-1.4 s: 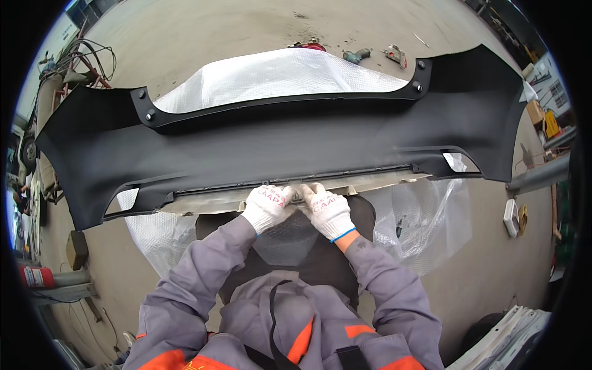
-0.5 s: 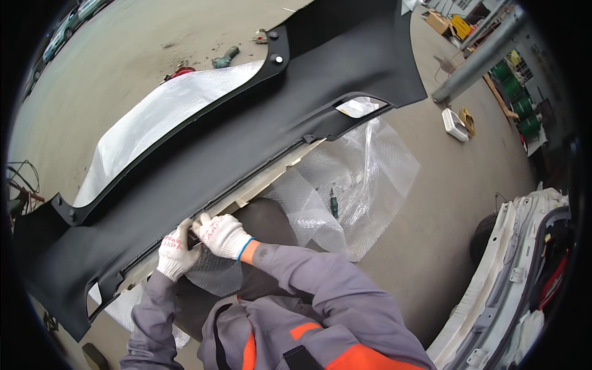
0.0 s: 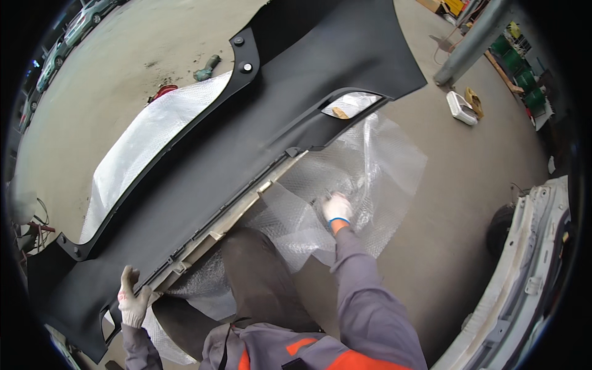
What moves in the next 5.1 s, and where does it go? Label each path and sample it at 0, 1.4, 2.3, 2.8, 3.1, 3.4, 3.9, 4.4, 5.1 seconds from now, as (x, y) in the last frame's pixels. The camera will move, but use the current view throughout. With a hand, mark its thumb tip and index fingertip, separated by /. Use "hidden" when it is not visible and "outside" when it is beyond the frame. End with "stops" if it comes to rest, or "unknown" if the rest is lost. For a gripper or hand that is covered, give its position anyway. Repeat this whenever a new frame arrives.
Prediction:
black car bumper with beige trim: (190, 185) (104, 275) (120, 263) (111, 272) (106, 275) (112, 279) (115, 267) (122, 261) (120, 265)
thin metal pick: hidden hidden (147, 288) (140, 293) (137, 294) (137, 294) (136, 294) (138, 290) (143, 321)
left hand: (145, 291)/(129, 267) (148, 337)/(159, 336) (95, 356)/(94, 353) outside outside outside (136, 340)/(128, 318) (148, 331)/(141, 318) (144, 330)/(137, 322)
right hand: (325, 198)/(333, 197) (156, 344)/(153, 335) (148, 294)/(155, 298) (141, 297)/(148, 302) (138, 298)/(146, 305) (137, 296)/(144, 302) (136, 298)/(144, 304) (139, 296)/(144, 300) (148, 335)/(152, 326)

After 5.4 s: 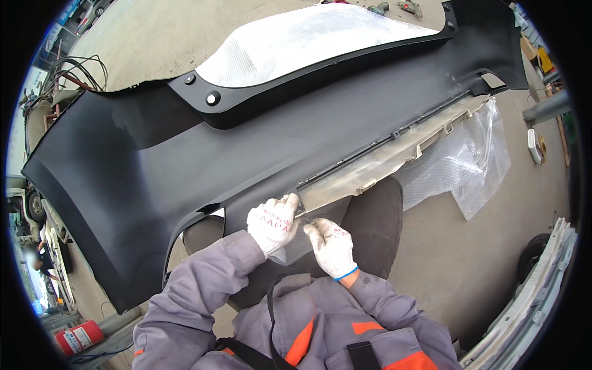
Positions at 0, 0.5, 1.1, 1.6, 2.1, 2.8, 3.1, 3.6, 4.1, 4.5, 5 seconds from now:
black car bumper with beige trim: (338, 113) (337, 112) (336, 113) (334, 112) (335, 119) (338, 121) (338, 118) (340, 117) (361, 113) (341, 98) (431, 87)
thin metal pick: (307, 220) hidden hidden hidden hidden hidden hidden hidden hidden (488, 176) hidden
left hand: (298, 221)/(293, 202) (292, 219)/(294, 194) (290, 220)/(294, 196) (289, 219)/(295, 193) (293, 215)/(298, 192) (299, 219)/(293, 190) (295, 215)/(294, 190) (290, 214)/(294, 195) (270, 196)/(281, 185) (241, 207)/(253, 189) (424, 148)/(418, 117)
right hand: (308, 228)/(313, 227) (302, 223)/(297, 227) (296, 221)/(299, 219) (296, 217)/(298, 221) (295, 213)/(296, 217) (315, 216)/(307, 191) (312, 212)/(307, 191) (329, 223)/(321, 196) (462, 217)/(466, 214) (483, 178)/(486, 181) (445, 181)/(452, 180)

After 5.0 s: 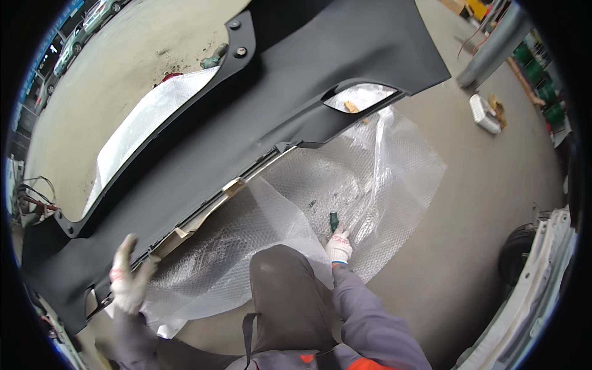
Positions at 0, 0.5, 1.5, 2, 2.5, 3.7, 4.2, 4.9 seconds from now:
black car bumper with beige trim: (176, 171) (172, 174) (160, 142) (160, 142) (160, 142) (182, 146) (192, 148) (187, 166)
thin metal pick: hidden hidden hidden hidden (319, 177) hidden hidden (315, 154)
left hand: (146, 266)/(132, 237) (203, 230)/(199, 220) (326, 176)/(330, 195) (325, 187)/(331, 198) (309, 177)/(318, 186) (292, 163)/(297, 144) (287, 159)/(294, 149) (284, 152)/(291, 143)
right hand: (326, 236)/(341, 229) (321, 194)/(328, 183) (333, 200)/(326, 152) (333, 197)/(337, 198) (316, 184)/(325, 178) (390, 95)/(378, 94) (390, 100)/(374, 93) (316, 157)/(300, 158)

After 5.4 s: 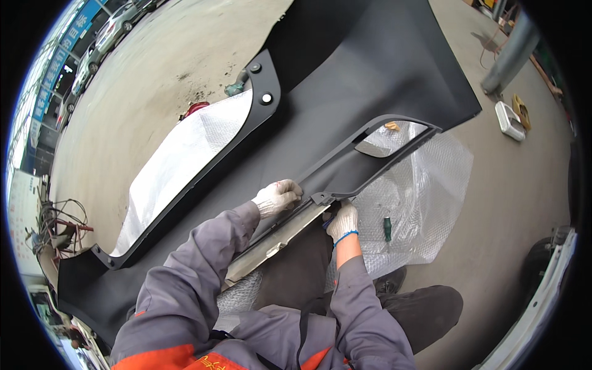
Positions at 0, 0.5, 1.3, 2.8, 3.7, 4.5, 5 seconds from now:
black car bumper with beige trim: (199, 227) (205, 219) (201, 219) (219, 223) (199, 235) (210, 243) (211, 231)
left hand: (297, 195)/(300, 195) (303, 202)/(301, 200) (295, 218)/(294, 203) (301, 253)/(303, 255) (322, 230)/(328, 234) (291, 246)/(297, 231) (254, 268)/(244, 251)
right hand: (342, 194)/(334, 192) (330, 201)/(319, 195) (399, 170)/(389, 165) (469, 72)/(463, 59) (494, 84)/(490, 71) (390, 216)/(390, 211) (386, 219)/(385, 212)

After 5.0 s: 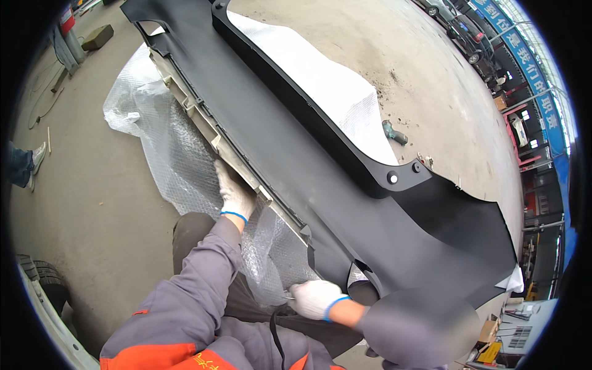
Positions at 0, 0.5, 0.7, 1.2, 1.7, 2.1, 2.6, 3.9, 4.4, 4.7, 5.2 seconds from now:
black car bumper with beige trim: (254, 116) (250, 114) (249, 116) (251, 118) (253, 119) (250, 117) (253, 122) (267, 129) (270, 135) (262, 125) (267, 116)
thin metal pick: (289, 297) (297, 212) (298, 216) (300, 214) (294, 214) hidden hidden (295, 225) (282, 312) (284, 311) (289, 309)
left hand: (222, 166)/(237, 152) (250, 184)/(268, 179) (285, 227)/(289, 219) (308, 246)/(281, 220) (302, 246)/(269, 217) (300, 255)/(267, 227) (304, 259)/(272, 247) (298, 242)/(299, 241) (302, 244)/(302, 245) (299, 253)/(303, 247) (292, 254)/(298, 248)
right hand: (296, 295)/(301, 292) (316, 215)/(312, 213) (313, 215)/(309, 213) (319, 213)/(310, 213) (307, 209)/(307, 209) (302, 210)/(302, 206) (305, 226)/(303, 211) (299, 233)/(304, 230) (281, 296)/(283, 296) (278, 261)/(279, 263) (271, 262)/(272, 265)

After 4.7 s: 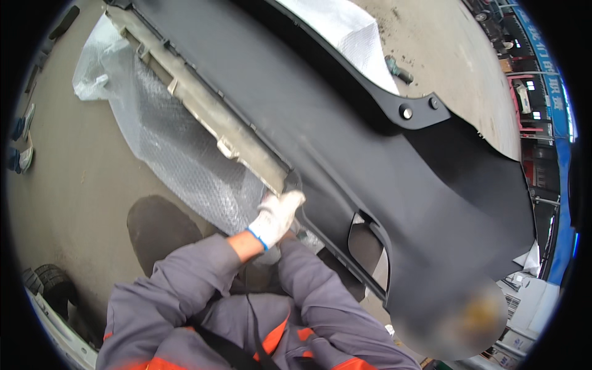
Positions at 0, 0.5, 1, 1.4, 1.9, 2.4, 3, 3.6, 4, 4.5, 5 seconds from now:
black car bumper with beige trim: (240, 55) (246, 44) (235, 52) (230, 48) (215, 42) (214, 43) (227, 41) (243, 49) (237, 46) (237, 46) (232, 46)
left hand: (296, 206)/(300, 198) (288, 208)/(295, 200) (293, 206)/(296, 199) (304, 201)/(302, 201) (308, 203)/(308, 204) (307, 208)/(309, 206) (241, 164)/(270, 162) (244, 157)/(259, 152) (247, 164)/(268, 161) (279, 190)/(273, 189) (275, 198)/(285, 193)
right hand: (274, 213)/(275, 214) (267, 214)/(268, 216) (305, 274)/(309, 266) (305, 185)/(306, 182) (301, 189)/(302, 183) (301, 191)/(301, 185) (296, 176)/(297, 174) (290, 172)/(292, 171) (287, 172)/(287, 172) (281, 170)/(283, 168) (294, 166)/(295, 160)

